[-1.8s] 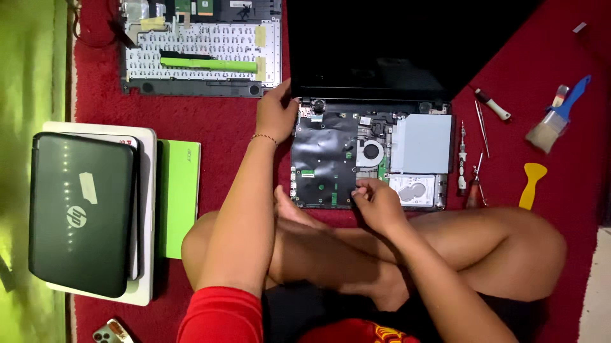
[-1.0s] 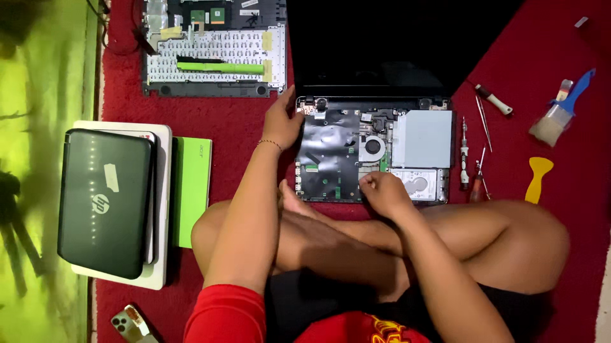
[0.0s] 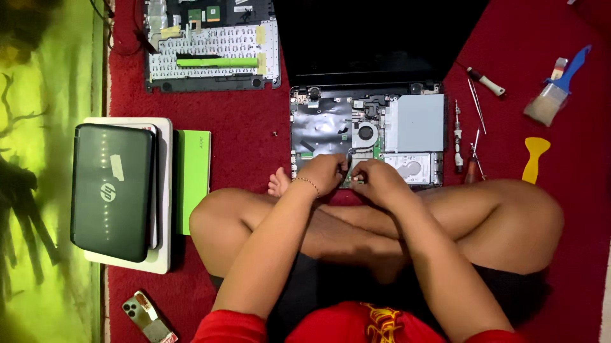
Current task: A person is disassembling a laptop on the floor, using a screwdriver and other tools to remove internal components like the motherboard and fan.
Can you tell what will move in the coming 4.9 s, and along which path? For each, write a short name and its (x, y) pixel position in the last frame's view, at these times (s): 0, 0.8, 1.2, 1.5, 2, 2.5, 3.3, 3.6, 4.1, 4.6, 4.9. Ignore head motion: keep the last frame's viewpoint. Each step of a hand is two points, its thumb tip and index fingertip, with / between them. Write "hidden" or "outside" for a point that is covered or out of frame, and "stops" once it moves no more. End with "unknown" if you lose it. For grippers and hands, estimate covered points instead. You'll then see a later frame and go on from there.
left hand: (339, 175)/(344, 170) (341, 177)/(343, 176) (339, 176)/(341, 175) (338, 177)/(340, 173) (338, 177)/(339, 176) (338, 177)/(339, 176) (338, 177)/(340, 176) (341, 177)/(339, 177) (341, 176)/(346, 177) (330, 158)/(332, 150) (310, 145)/(294, 131)
right hand: (353, 185)/(354, 178) (358, 181)/(356, 179) (355, 182)/(348, 177) (356, 188)/(348, 180) (354, 190)/(350, 181) (356, 185)/(359, 177) (355, 187)/(363, 179) (354, 172)/(360, 172) (353, 171)/(354, 168) (354, 163)/(353, 162) (353, 163)/(354, 164)

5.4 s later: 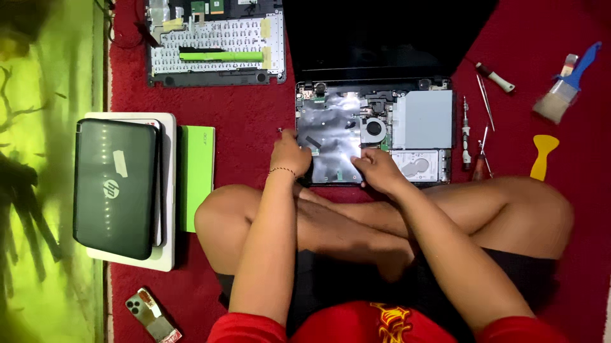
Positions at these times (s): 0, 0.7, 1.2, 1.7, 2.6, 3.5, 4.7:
green motherboard with black film backing: (329, 137) (329, 138) (325, 132) (321, 127) (324, 131) (331, 129) (331, 129)
left hand: (305, 149)/(295, 138) (287, 85)/(274, 71) (298, 67)/(301, 57) (298, 60)/(303, 47) (295, 71)/(296, 58) (349, 107)/(352, 99) (352, 99)/(353, 93)
right hand: (356, 160)/(356, 163) (355, 159)/(360, 167) (358, 154)/(357, 166) (355, 152)/(347, 158) (353, 153)/(352, 160) (367, 103)/(368, 98) (365, 105)/(367, 101)

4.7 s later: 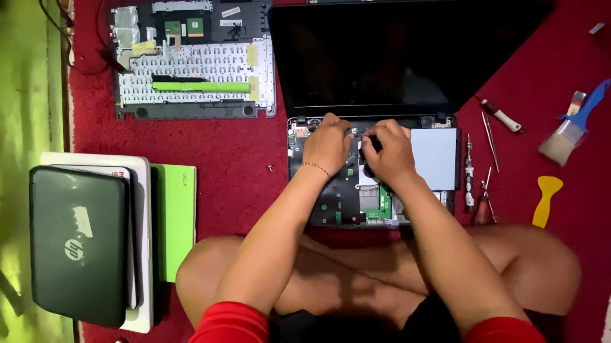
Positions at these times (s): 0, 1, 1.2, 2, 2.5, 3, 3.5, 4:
left hand: (350, 137)/(350, 128) (328, 135)/(317, 105) (332, 136)/(321, 107) (329, 142)/(320, 103) (325, 144)/(313, 107) (301, 149)/(300, 143) (282, 150)/(281, 144) (286, 160)/(289, 156)

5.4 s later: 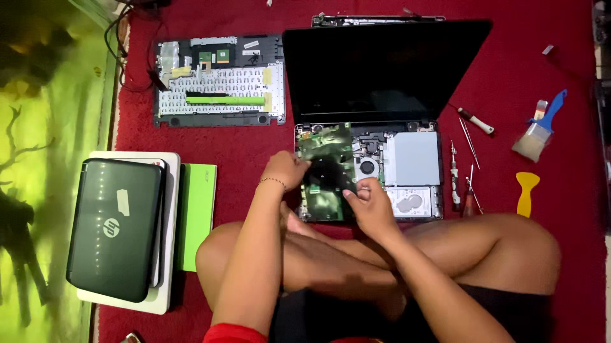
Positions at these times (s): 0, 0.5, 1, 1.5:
green motherboard with black film backing: (327, 171) (365, 138) (369, 162) (370, 150)
left hand: (309, 165)/(303, 169) (351, 163)/(346, 150) (343, 158)/(342, 143) (336, 153)/(339, 138)
right hand: (351, 193)/(359, 189) (360, 203)/(375, 185) (403, 175)/(402, 166) (399, 164)/(397, 159)

